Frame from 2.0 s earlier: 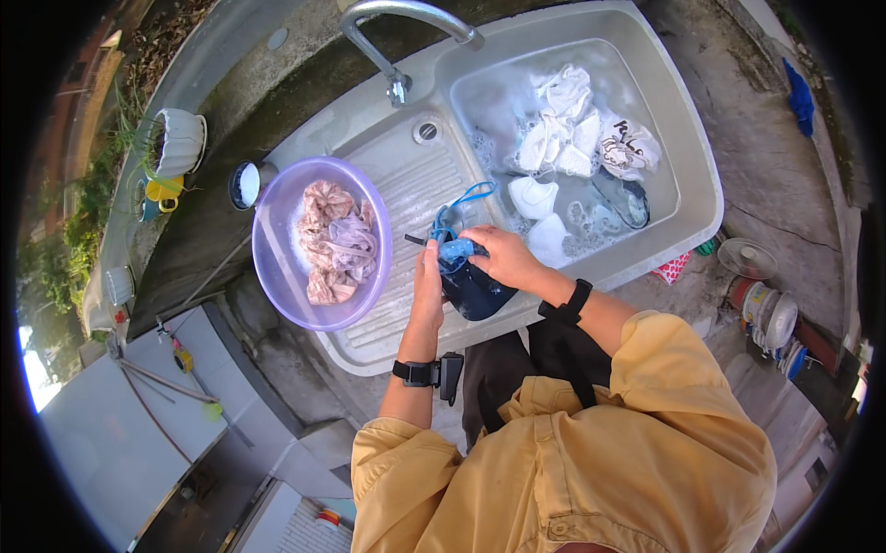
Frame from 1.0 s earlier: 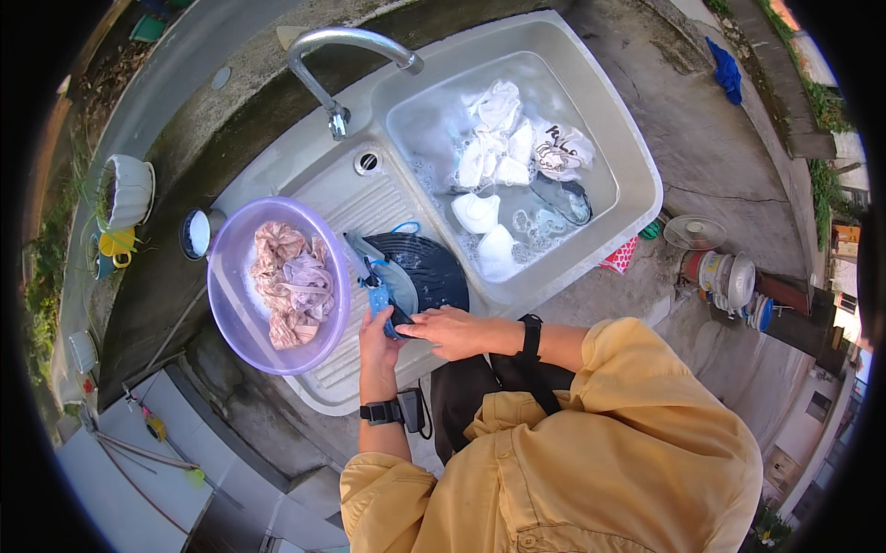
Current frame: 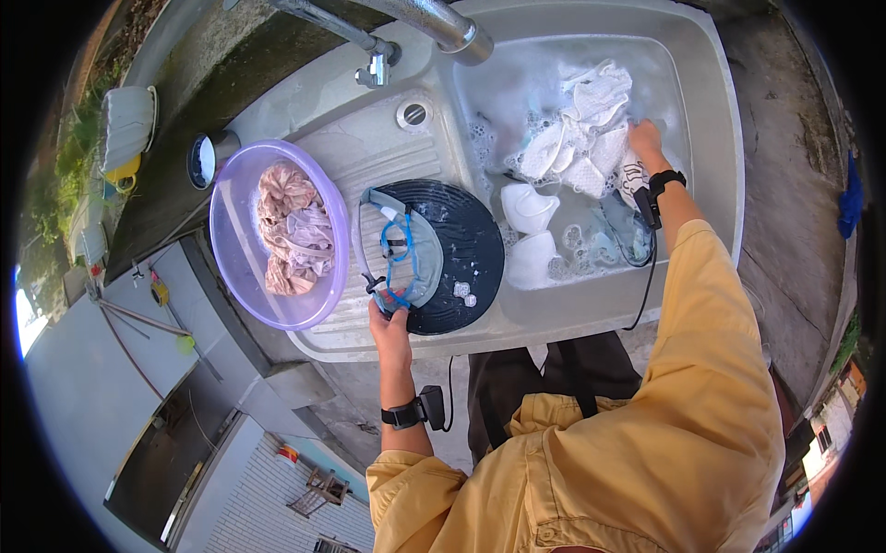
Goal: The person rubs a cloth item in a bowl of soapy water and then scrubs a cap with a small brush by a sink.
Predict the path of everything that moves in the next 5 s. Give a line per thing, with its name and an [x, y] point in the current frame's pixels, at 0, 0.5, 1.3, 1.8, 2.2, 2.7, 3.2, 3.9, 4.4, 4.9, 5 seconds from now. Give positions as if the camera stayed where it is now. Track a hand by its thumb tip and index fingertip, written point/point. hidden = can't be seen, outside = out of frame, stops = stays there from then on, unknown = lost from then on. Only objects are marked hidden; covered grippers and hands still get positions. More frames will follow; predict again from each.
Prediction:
dark blue visor cap: [432, 256] [434, 252] [433, 242] [430, 248] [432, 244] [429, 245] [429, 254] [426, 243] [411, 257] stops
small blue scrub brush: hidden hidden [618, 144] [579, 151] [453, 286] [418, 281] [455, 199] [447, 278] [443, 285] [442, 285] [443, 231]
left hand: [403, 306]/[388, 289] [413, 307]/[394, 292] [422, 302]/[426, 283] [425, 310]/[425, 287] [439, 308]/[432, 279] [431, 307]/[415, 283] [409, 300]/[398, 281] [427, 297]/[438, 285] [436, 302]/[427, 284] [448, 301]/[441, 285] [446, 303]/[438, 284]
right hand: [628, 122]/[637, 124] [604, 127]/[611, 128] [607, 160]/[616, 176] [578, 172]/[590, 191] [459, 307]/[487, 294] [427, 298]/[449, 280] [465, 219]/[493, 209] [458, 298]/[481, 283] [456, 291]/[481, 271] [453, 289]/[473, 269] [454, 248]/[477, 227]

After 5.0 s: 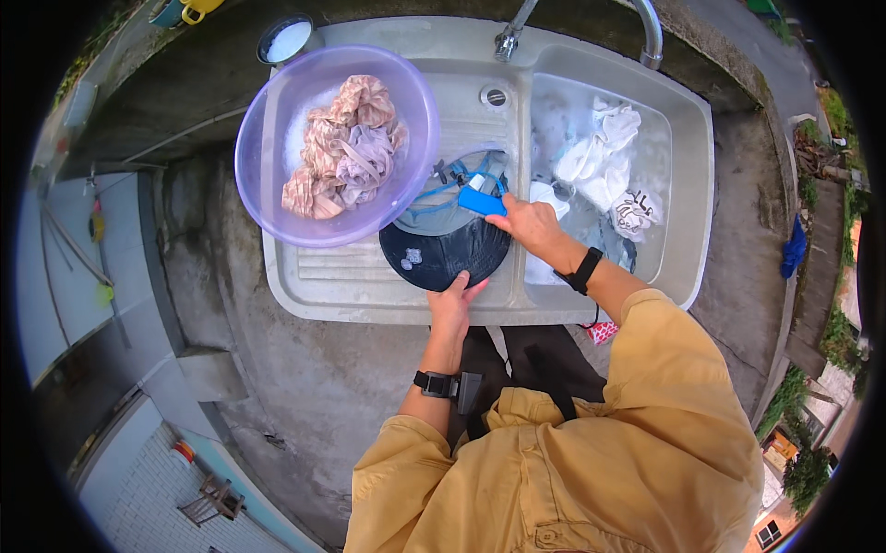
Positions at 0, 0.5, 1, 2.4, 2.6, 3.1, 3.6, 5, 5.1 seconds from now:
dark blue visor cap: [447, 224] [455, 223] [460, 223] [485, 215] [490, 219] [476, 196] [482, 194] [475, 206] [474, 204]
small blue scrub brush: [482, 203] [508, 167] [520, 169] [512, 210] [534, 239] [523, 186] [473, 233] [499, 237] [473, 258]
left hand: [466, 272]/[458, 255] [457, 277]/[452, 258] [437, 272]/[434, 263] [421, 239]/[416, 243] [428, 249]/[425, 237] [449, 253]/[442, 233] [425, 248]/[444, 234] [450, 253]/[467, 252] [454, 248]/[469, 249]
right hand: [490, 220]/[512, 208] [512, 183]/[534, 178] [522, 191]/[546, 190] [514, 231]/[540, 223] [530, 257]/[558, 252] [513, 214]/[540, 213] [477, 255]/[501, 253] [497, 256]/[519, 261] [474, 278]/[496, 277]

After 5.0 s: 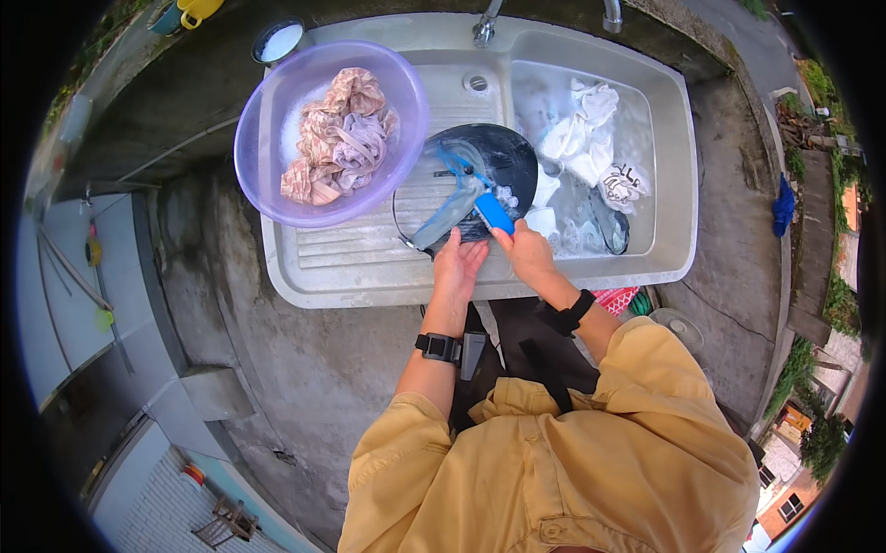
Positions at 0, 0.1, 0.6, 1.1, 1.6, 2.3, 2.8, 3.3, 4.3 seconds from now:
small blue scrub brush: [496, 214] [472, 235] [498, 213] [459, 236] [503, 207] [434, 229] [423, 231] [455, 209] [504, 212]
left hand: [449, 231]/[466, 231] [453, 228]/[468, 228] [449, 228]/[460, 225] [433, 228]/[451, 222] [430, 226]/[442, 220] [400, 223]/[412, 221] [399, 227]/[415, 221] [392, 236]/[407, 228] [420, 228]/[435, 225]
right hand: [496, 231]/[517, 236] [474, 254]/[496, 254] [503, 229]/[524, 226] [460, 254]/[484, 252] [504, 223]/[526, 227] [443, 242]/[468, 238] [428, 250]/[453, 242] [461, 226]/[485, 218] [505, 229]/[529, 229]

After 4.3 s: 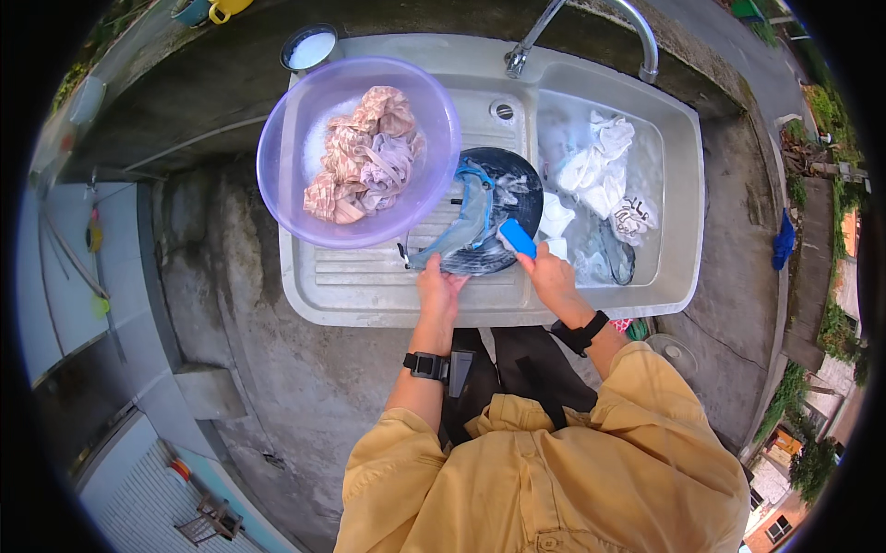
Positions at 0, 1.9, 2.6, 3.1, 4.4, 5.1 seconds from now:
dark blue visor cap: [482, 212] [474, 214] [468, 237] [467, 231] [470, 231] [478, 250]
small blue scrub brush: [518, 241] [498, 243] [537, 204] [528, 193] [514, 239] [518, 202]
left hand: [436, 252]/[449, 249] [477, 257]/[464, 243] [460, 279]/[454, 275] [458, 274]/[459, 268] [492, 275]/[500, 274] [450, 281]/[444, 272]
right hand: [518, 257]/[541, 257] [507, 256]/[528, 254] [533, 229]/[553, 233] [536, 207]/[555, 207] [521, 256]/[541, 251] [518, 224]/[538, 220]

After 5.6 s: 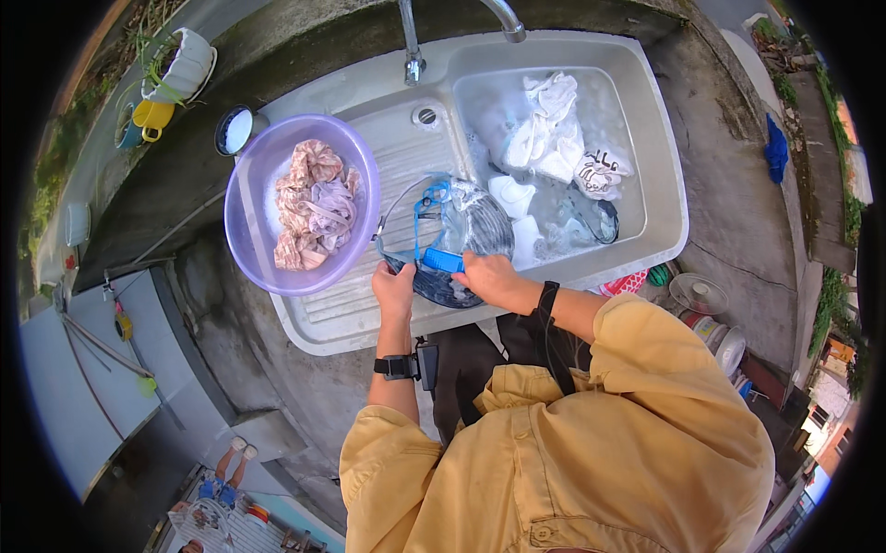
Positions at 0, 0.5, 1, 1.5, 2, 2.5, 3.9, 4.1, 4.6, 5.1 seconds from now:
dark blue visor cap: [455, 238] [437, 241] [442, 240] [449, 240] [443, 238] [442, 233] [452, 234] [454, 245] [450, 241] [448, 237]
small blue scrub brush: [443, 260] [476, 216] [463, 241] [506, 215] [501, 213] [475, 216] [461, 242] [473, 183] [465, 223] [447, 260]
left hand: [407, 262]/[402, 262] [453, 289]/[425, 258] [467, 295]/[463, 268] [453, 214]/[435, 192] [467, 263]/[458, 246] [475, 254]/[458, 239] [457, 256]/[450, 256] [456, 254]/[449, 258] [448, 261]/[448, 262] [446, 290]/[449, 272]
right hand: [460, 270]/[478, 256] [482, 235]/[501, 234] [476, 248]/[495, 236] [503, 231]/[524, 237] [496, 237]/[515, 242] [482, 232]/[505, 231] [473, 249]/[494, 236] [477, 204]/[501, 198] [465, 249]/[490, 248] [457, 269]/[482, 261]

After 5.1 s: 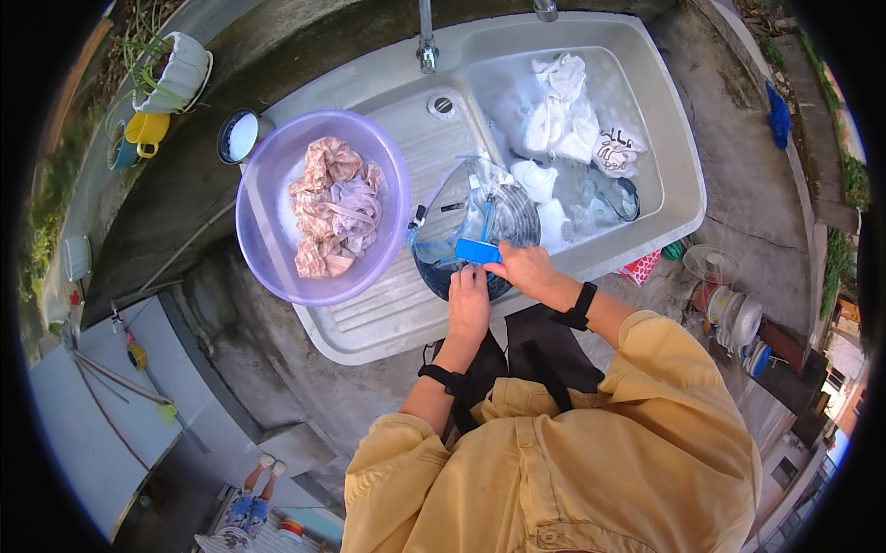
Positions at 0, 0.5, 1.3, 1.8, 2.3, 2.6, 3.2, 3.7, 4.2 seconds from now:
dark blue visor cap: [476, 228] [473, 231] [483, 238] [486, 240] [478, 247] [471, 246] [469, 224] stops
small blue scrub brush: [479, 252] [499, 222] [450, 265] [478, 253] [500, 191] [490, 202] [511, 220] [480, 255] [480, 251]
left hand: [480, 283]/[481, 264] [479, 290]/[477, 272] [432, 271]/[435, 256] [435, 260]/[444, 256] [427, 271]/[423, 269] [423, 266]/[419, 260] [437, 257]/[451, 249] [447, 259]/[466, 249] [470, 265]/[487, 259]
right hand: [491, 260]/[514, 249] [504, 246]/[526, 239] [461, 277]/[485, 274] [485, 269]/[508, 261] [504, 219]/[525, 212] [501, 221]/[521, 214] [512, 242]/[534, 237] [486, 276]/[507, 274] [492, 263]/[513, 262]

